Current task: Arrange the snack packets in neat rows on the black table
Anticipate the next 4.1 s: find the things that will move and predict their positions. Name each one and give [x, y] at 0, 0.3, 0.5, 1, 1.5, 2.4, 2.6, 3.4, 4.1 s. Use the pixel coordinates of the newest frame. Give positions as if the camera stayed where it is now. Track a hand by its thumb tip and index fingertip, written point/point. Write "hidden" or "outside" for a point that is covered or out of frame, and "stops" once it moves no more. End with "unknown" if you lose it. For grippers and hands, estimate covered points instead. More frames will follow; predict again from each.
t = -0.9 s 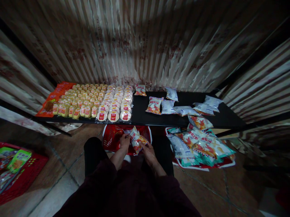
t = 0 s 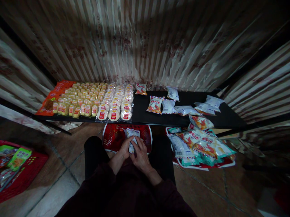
white and orange snack packet with striped edges: [132, 139] [132, 140] [132, 141] [133, 141] [132, 141] [131, 140] [131, 140] [135, 139] [138, 139]
right hand: [134, 154]/[131, 141] [133, 151]/[131, 141] [136, 147]/[135, 138] [136, 145]/[138, 138] [136, 145]/[135, 138] [138, 145]/[135, 136] [138, 144]/[135, 137] [135, 146]/[136, 137] [141, 143]/[140, 136]

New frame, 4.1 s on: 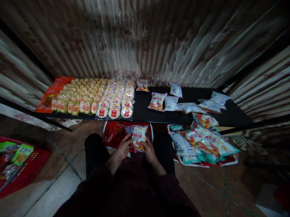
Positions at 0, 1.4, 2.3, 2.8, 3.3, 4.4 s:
white and orange snack packet with striped edges: [139, 137] [143, 123] [144, 112] [144, 109] [144, 103] [144, 96]
left hand: [134, 139]/[132, 134] [140, 123]/[140, 122] [139, 116]/[137, 112] [140, 115]/[139, 108] [141, 111]/[140, 104] [144, 105]/[141, 96]
right hand: [142, 142]/[141, 134] [147, 127]/[145, 123] [148, 116]/[147, 114] [148, 115]/[151, 109] [147, 110]/[149, 104] [148, 103]/[149, 98]

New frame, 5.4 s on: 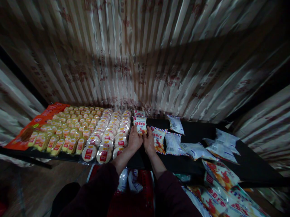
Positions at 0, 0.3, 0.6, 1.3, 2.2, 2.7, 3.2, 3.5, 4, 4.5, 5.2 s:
left hand: [139, 135]/[137, 125] [139, 132]/[135, 123] [138, 130]/[136, 122] [137, 129]/[136, 123] [138, 124]/[134, 117] [138, 124]/[134, 117] [137, 123]/[134, 117] [138, 124]/[136, 116] [137, 129]/[138, 121] [139, 131]/[141, 123] [152, 150]/[153, 140]
right hand: [144, 133]/[147, 126] [144, 131]/[146, 125] [144, 129]/[146, 123] [144, 128]/[145, 123] [143, 119]/[145, 119] [142, 119]/[144, 118] [142, 119]/[143, 118] [142, 119]/[144, 118] [141, 119]/[146, 118] [143, 123]/[146, 120] [154, 138]/[155, 132]

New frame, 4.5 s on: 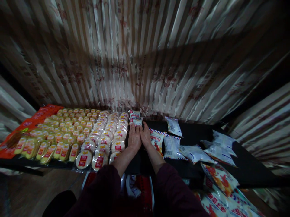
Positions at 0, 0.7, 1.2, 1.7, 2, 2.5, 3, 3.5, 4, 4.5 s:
white and orange snack packet with striped edges: [157, 141] [156, 140] [154, 148] [151, 160] [150, 164] [148, 166] [148, 168] [146, 172] [141, 169] [137, 172]
left hand: [137, 134]/[138, 126] [150, 154]/[151, 144] [149, 165]/[149, 153] [148, 184]/[148, 166] [148, 192]/[149, 170] [142, 192]/[148, 175] [145, 197]/[147, 173] [147, 198]/[142, 170] [143, 187]/[137, 171] unknown
right hand: [141, 126]/[143, 122] [152, 141]/[153, 135] [152, 152]/[152, 145] [152, 166]/[148, 156] [152, 172]/[147, 160] [155, 176]/[158, 165] unknown

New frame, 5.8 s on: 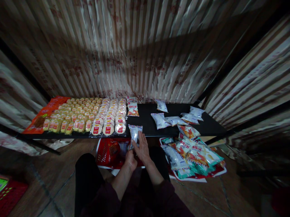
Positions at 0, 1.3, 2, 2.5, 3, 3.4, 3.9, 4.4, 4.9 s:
white and orange snack packet with striped edges: [135, 136] [140, 133] [143, 134] [141, 133] [140, 129] [138, 125] [137, 122] [137, 118] [136, 116]
left hand: [137, 147]/[137, 146] [140, 150]/[139, 139] [139, 146]/[140, 138] [136, 141]/[135, 135] [135, 136]/[134, 134] [134, 133]/[132, 129] [134, 129]/[134, 126] [133, 127]/[134, 121] [132, 126]/[133, 119]
right hand: [133, 141]/[139, 132] [140, 137]/[143, 131] [146, 137]/[145, 134] [144, 136]/[144, 133] [143, 132]/[145, 129] [140, 130]/[144, 125] [140, 126]/[142, 123] [139, 122]/[141, 119] [138, 121]/[140, 118]

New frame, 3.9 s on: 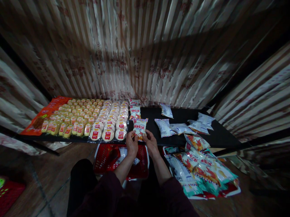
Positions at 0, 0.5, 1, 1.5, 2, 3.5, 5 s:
white and orange snack packet with striped edges: [140, 129] [139, 124] [138, 122] [138, 119] stops
left hand: [135, 136]/[135, 132] [134, 133]/[136, 127] [134, 132]/[135, 125] [135, 130]/[135, 122] [135, 129]/[134, 122] [137, 129]/[137, 119] [140, 132]/[141, 122]
right hand: [143, 134]/[145, 130] [142, 129]/[144, 125] [141, 128]/[143, 124] [141, 126]/[142, 122] [140, 125]/[142, 121] [140, 116]/[142, 114] [143, 121]/[145, 119]

